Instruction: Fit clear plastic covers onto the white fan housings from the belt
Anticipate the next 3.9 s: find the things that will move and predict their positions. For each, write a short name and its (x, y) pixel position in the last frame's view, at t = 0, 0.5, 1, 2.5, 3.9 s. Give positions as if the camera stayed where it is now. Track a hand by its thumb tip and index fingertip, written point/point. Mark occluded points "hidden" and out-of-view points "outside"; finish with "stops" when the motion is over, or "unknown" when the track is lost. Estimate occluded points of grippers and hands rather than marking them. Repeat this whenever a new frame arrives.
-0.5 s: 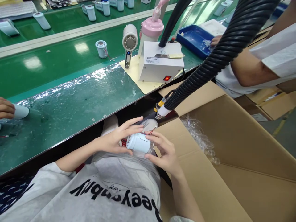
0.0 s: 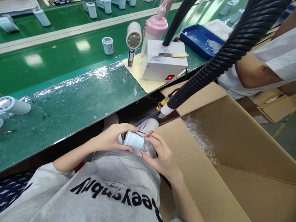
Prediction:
white fan housing with wires: (134, 141) (133, 140) (134, 138) (133, 146) (132, 147)
clear plastic cover: (149, 147) (147, 142) (142, 141) (139, 147) (136, 148)
left hand: (133, 153)/(140, 132) (132, 151)/(140, 133) (133, 152)/(136, 129) (127, 160)/(139, 134) (129, 156)/(136, 134)
right hand: (143, 148)/(143, 137) (141, 147)/(140, 147) (136, 148)/(138, 137) (141, 136)/(137, 142) (136, 155)/(133, 146)

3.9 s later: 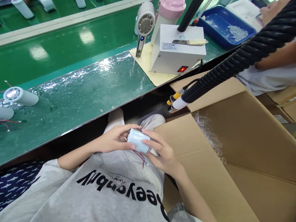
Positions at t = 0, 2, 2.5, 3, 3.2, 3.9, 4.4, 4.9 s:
white fan housing with wires: (139, 141) (98, 34) stops
clear plastic cover: (143, 143) (98, 36) stops
white fan housing with wires: hidden hidden (33, 90) (101, 109) (119, 133) (132, 129) (131, 130) (132, 132)
clear plastic cover: hidden hidden hidden (145, 130) (137, 118) (141, 128) (140, 131) (140, 133)
left hand: (137, 151)/(144, 128) (62, 63)/(53, 70) (41, 84)/(27, 89) (97, 92)/(107, 104) (131, 122)/(129, 130) (133, 141)/(139, 120) (130, 145)/(139, 119) (129, 147)/(139, 120)

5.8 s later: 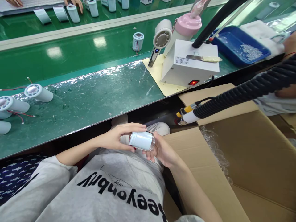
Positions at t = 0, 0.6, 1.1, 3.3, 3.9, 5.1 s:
white fan housing with wires: (141, 141) (141, 140) (141, 142) (134, 36) stops
clear plastic cover: (146, 142) (146, 142) (145, 144) (133, 38) stops
white fan housing with wires: (39, 93) (39, 93) (39, 93) (106, 115) (138, 131) (142, 140)
clear plastic cover: hidden hidden hidden (156, 139) (150, 135) (150, 142)
left hand: (135, 153)/(148, 131) (137, 153)/(148, 129) (138, 153)/(146, 128) (105, 104)/(111, 108) (143, 144)/(144, 124) (139, 154)/(151, 130)
right hand: (153, 130)/(144, 143) (153, 148)/(144, 137) (145, 153)/(145, 144) (149, 138)/(144, 129) (150, 132)/(149, 139) (152, 146)/(149, 132)

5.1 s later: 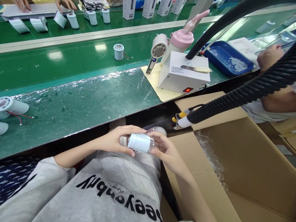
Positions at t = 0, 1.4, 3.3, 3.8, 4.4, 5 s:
white fan housing with wires: (139, 143) (139, 143) (105, 52) stops
clear plastic cover: (148, 145) (144, 144) (105, 54) stops
white fan housing with wires: (13, 105) (13, 105) (13, 105) (6, 113) (109, 136) (130, 138)
clear plastic cover: hidden hidden hidden hidden (136, 135) (142, 140)
left hand: (136, 157)/(148, 133) (136, 155)/(146, 134) (70, 88)/(64, 81) (19, 115)/(26, 108) (114, 123)/(116, 128) (133, 149)/(138, 131)
right hand: (149, 149)/(147, 135) (154, 134)/(135, 143) unknown

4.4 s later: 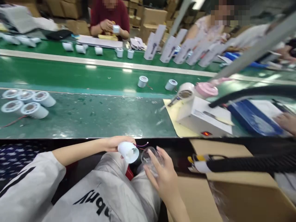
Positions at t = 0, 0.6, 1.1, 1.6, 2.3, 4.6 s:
white fan housing with wires: (129, 152) (145, 161) (149, 163) (159, 161) (175, 167) hidden
clear plastic cover: (151, 160) (156, 168) (156, 169) (165, 170) (179, 177) hidden
left hand: (134, 140)/(133, 146) (144, 174)/(152, 156) (148, 175)/(157, 156) (156, 173)/(164, 153) (167, 175)/(176, 158) unknown
right hand: (150, 167)/(147, 152) (158, 160)/(155, 169) (149, 176)/(152, 163) (160, 176)/(165, 166) (170, 178)/(176, 170) (230, 182)/(227, 189)

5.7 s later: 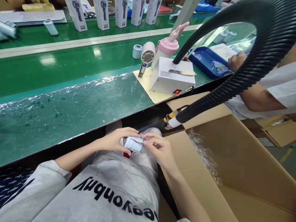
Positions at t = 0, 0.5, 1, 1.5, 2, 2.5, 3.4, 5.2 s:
white fan housing with wires: (134, 144) (135, 144) (135, 147) (135, 149) (135, 150) (134, 146) (143, 145) (91, 64)
clear plastic cover: (143, 146) (142, 146) (143, 149) (141, 150) (141, 152) (139, 147) (147, 147) (92, 66)
left hand: (133, 156)/(141, 137) (133, 159)/(141, 133) (130, 162)/(143, 136) (129, 163)/(143, 138) (129, 163)/(142, 141) (132, 158)/(140, 135) (135, 152)/(144, 133) (71, 99)/(64, 96)
right hand: (142, 140)/(143, 148) (138, 156)/(140, 142) (141, 157)/(143, 141) (145, 145)/(142, 143) (145, 136)/(134, 146) (140, 162)/(141, 140) (148, 153)/(142, 137) unknown

